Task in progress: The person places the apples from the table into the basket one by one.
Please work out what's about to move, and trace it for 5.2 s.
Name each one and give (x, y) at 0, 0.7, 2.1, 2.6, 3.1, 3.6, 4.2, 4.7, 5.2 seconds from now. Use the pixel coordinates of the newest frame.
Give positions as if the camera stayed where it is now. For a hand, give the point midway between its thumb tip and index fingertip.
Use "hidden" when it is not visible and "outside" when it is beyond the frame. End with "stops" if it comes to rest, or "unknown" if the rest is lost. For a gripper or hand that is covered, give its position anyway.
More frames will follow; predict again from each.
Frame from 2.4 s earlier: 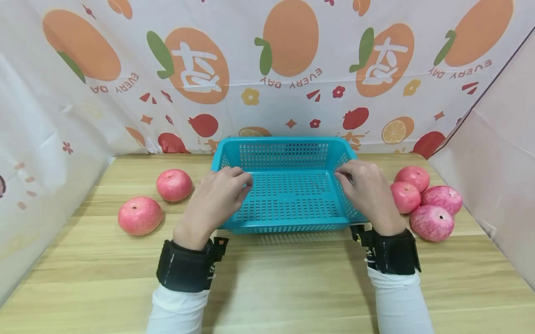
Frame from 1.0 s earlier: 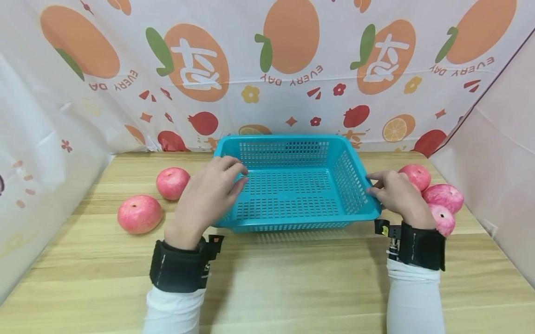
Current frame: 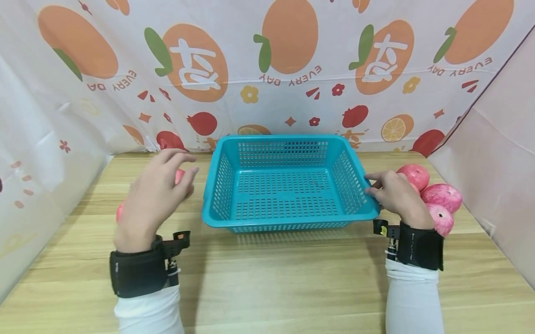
pink-red apple: (121, 212) (121, 212) (121, 212) (121, 212) (121, 212) (121, 212) (121, 212) (143, 215) (144, 215)
left hand: (182, 166) (165, 165) (139, 166) (125, 171) (120, 180) (120, 188) (127, 195) (131, 202) (133, 207)

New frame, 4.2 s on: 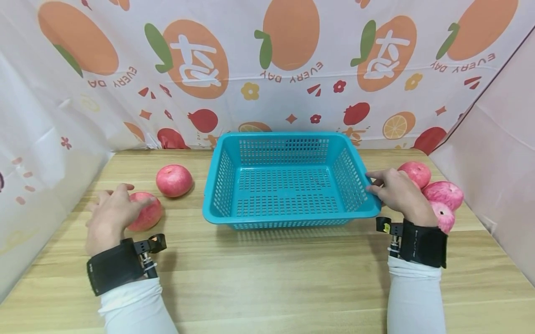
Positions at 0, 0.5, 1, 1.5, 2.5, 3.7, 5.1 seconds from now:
pink-red apple: (143, 212) (143, 212) (144, 212) (144, 211) (142, 210) (154, 171) (177, 151)
left hand: (128, 192) (132, 199) (134, 204) (134, 204) (134, 202) (146, 167) (168, 149)

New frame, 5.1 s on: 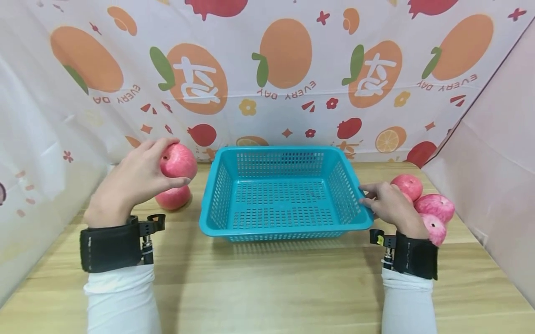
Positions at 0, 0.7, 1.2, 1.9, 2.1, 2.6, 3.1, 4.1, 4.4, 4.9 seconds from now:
pink-red apple: (177, 163) (195, 161) (204, 159) (224, 154) (227, 154) (233, 154) (238, 154) (246, 154) (248, 155) (251, 158)
left hand: (168, 161) (186, 161) (195, 158) (215, 154) (217, 152) (223, 154) (229, 154) (236, 155) (239, 157) (243, 159)

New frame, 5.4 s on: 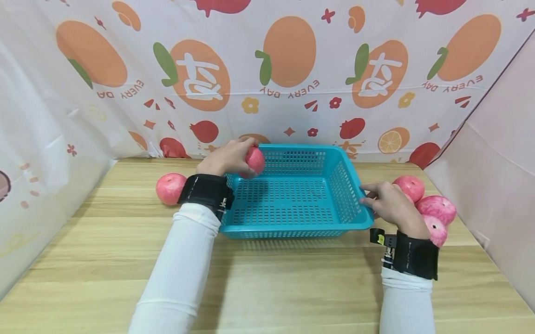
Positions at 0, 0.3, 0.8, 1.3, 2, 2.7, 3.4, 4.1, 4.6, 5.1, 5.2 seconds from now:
pink-red apple: (253, 161) (252, 164) (252, 168) (250, 171) (250, 175) (250, 178) stops
left hand: (243, 161) (243, 163) (242, 167) (241, 170) (240, 175) (239, 176) (238, 177) (238, 176) (247, 161) (242, 156) (242, 156)

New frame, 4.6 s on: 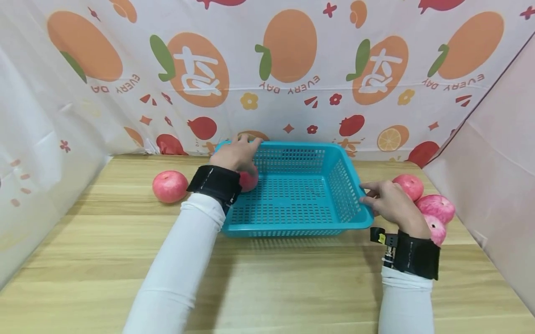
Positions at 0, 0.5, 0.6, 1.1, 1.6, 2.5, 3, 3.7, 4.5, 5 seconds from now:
left hand: (246, 158) (241, 154) (241, 153) (241, 154) (230, 151) (212, 149) (205, 150) (197, 156) (192, 164) (186, 166)

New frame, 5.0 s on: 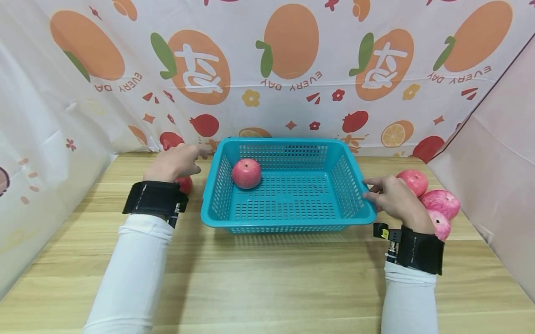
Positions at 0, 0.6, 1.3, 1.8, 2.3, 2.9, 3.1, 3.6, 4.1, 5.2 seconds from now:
left hand: (188, 164) (181, 170) (173, 172) (169, 174) (170, 177) (174, 182) (175, 183) (176, 184) (174, 184) (172, 173)

